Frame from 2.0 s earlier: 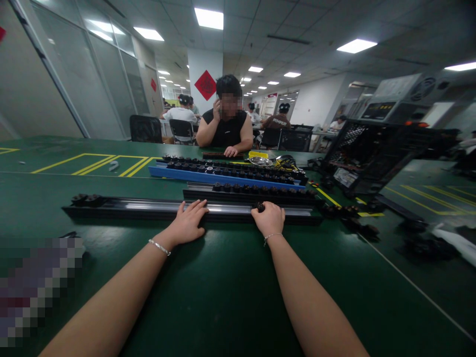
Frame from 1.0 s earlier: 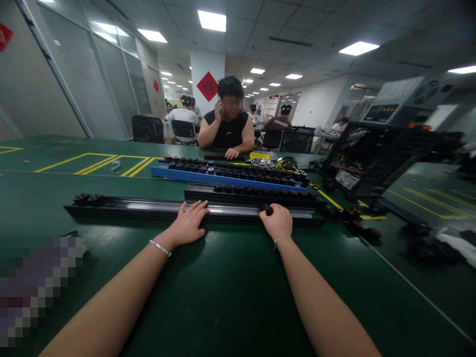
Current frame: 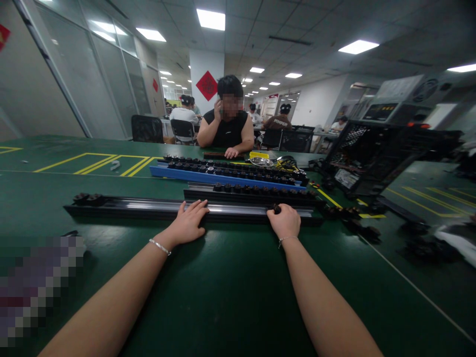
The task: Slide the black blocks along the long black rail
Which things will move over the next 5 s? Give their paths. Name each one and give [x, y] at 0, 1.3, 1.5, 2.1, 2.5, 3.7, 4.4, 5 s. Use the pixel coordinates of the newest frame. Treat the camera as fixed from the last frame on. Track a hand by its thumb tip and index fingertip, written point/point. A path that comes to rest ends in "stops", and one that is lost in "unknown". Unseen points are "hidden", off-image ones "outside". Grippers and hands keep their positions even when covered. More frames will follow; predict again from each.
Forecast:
small black wheeled block: [277, 209] [287, 209] [287, 209] [290, 210] [294, 209] [304, 211] [311, 212] [316, 213]
right hand: [274, 211]/[276, 211] [283, 211]/[285, 210] [282, 211]/[286, 209] [286, 212]/[288, 210] [290, 212]/[293, 211] [299, 212]/[303, 210] [305, 213]/[310, 211] [308, 213]/[312, 212]

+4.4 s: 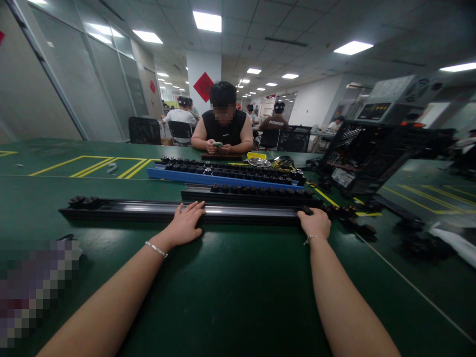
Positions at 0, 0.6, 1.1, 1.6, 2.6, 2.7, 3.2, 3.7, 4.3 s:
small black wheeled block: [308, 211] [312, 212] [317, 213] [321, 214] [347, 225] [351, 228] [355, 226] hidden hidden
left hand: [197, 229]/[205, 215] [197, 229]/[205, 215] [196, 229]/[205, 216] [197, 229]/[205, 215] [196, 228]/[204, 216] [196, 228]/[204, 216] [196, 229]/[204, 217] [194, 215]/[199, 208] [130, 204]/[114, 203]
right hand: [301, 212]/[306, 210] [305, 213]/[309, 211] [310, 214]/[313, 213] [314, 215]/[317, 214] [338, 226]/[345, 226] [342, 228]/[351, 229] [348, 224]/[357, 226] [335, 217]/[337, 213] [280, 222]/[278, 221]

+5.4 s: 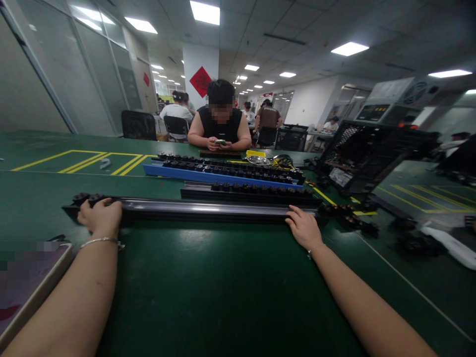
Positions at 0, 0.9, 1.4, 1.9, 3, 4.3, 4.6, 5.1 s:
small black wheeled block: [97, 200] [103, 201] [109, 201] [116, 202] [127, 203] [137, 203] [140, 203] [143, 204]
left hand: [120, 202]/[110, 200] [122, 203]/[116, 199] [123, 204]/[118, 199] [127, 203]/[124, 201] [135, 203]/[133, 203] [126, 205]/[119, 201] [129, 204]/[126, 201] [134, 203]/[133, 202]

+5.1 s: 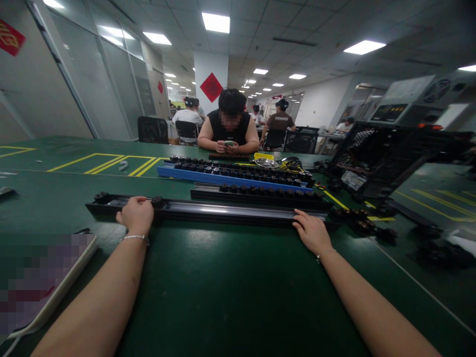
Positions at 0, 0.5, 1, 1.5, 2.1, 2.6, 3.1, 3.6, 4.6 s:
small black wheeled block: [157, 202] [159, 203] [162, 203] [166, 203] [171, 203] [175, 204] [177, 203] [181, 204] [186, 204]
left hand: [148, 202]/[148, 201] [150, 202]/[152, 202] [152, 202]/[155, 202] [156, 201]/[158, 203] [160, 201]/[163, 202] [165, 202]/[168, 203] [168, 202]/[170, 203] [172, 202]/[173, 203] [176, 203]/[178, 203]

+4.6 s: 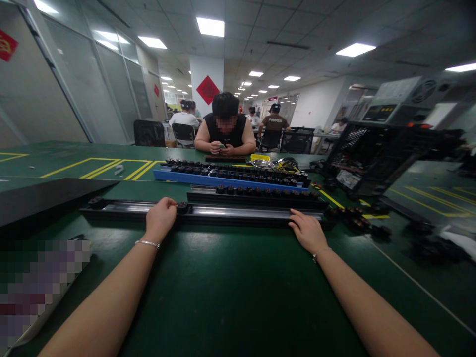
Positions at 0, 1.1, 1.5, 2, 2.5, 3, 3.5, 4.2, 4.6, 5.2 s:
small black wheeled block: [182, 207] [194, 208] [198, 208] [202, 208] [206, 208] [211, 209] [216, 209] [222, 209] [225, 208] [227, 208]
left hand: [172, 206]/[175, 206] [185, 208]/[187, 208] [188, 210]/[191, 208] [190, 212]/[194, 208] [193, 215]/[199, 207] [197, 216]/[204, 209] [201, 220]/[209, 210] [207, 225]/[216, 211] [209, 229]/[219, 212] [210, 230]/[219, 211]
right hand: [290, 222]/[288, 220] [290, 222]/[288, 220] [290, 223]/[288, 220] [290, 223]/[288, 219] [290, 223]/[288, 218] [289, 223]/[288, 218] [289, 223]/[288, 218] [279, 220]/[277, 211] [239, 207]/[240, 200] [224, 208]/[225, 206]

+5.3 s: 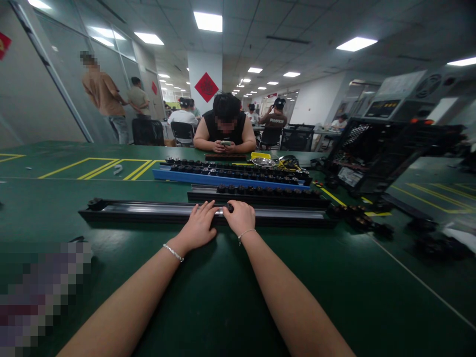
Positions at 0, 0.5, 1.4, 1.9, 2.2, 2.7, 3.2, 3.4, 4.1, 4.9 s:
small black wheeled block: [229, 208] [235, 208] [240, 207] [246, 207] [249, 208] [249, 209] [251, 209] [252, 209] [257, 210] [266, 210]
right hand: [225, 207]/[227, 206] [230, 207]/[231, 206] [236, 208]/[237, 206] [242, 208]/[242, 207] [244, 208]/[245, 206] [245, 211]/[247, 209] [247, 210]/[249, 211] [247, 210]/[249, 211] [253, 211]/[255, 212] [261, 211]/[263, 213]

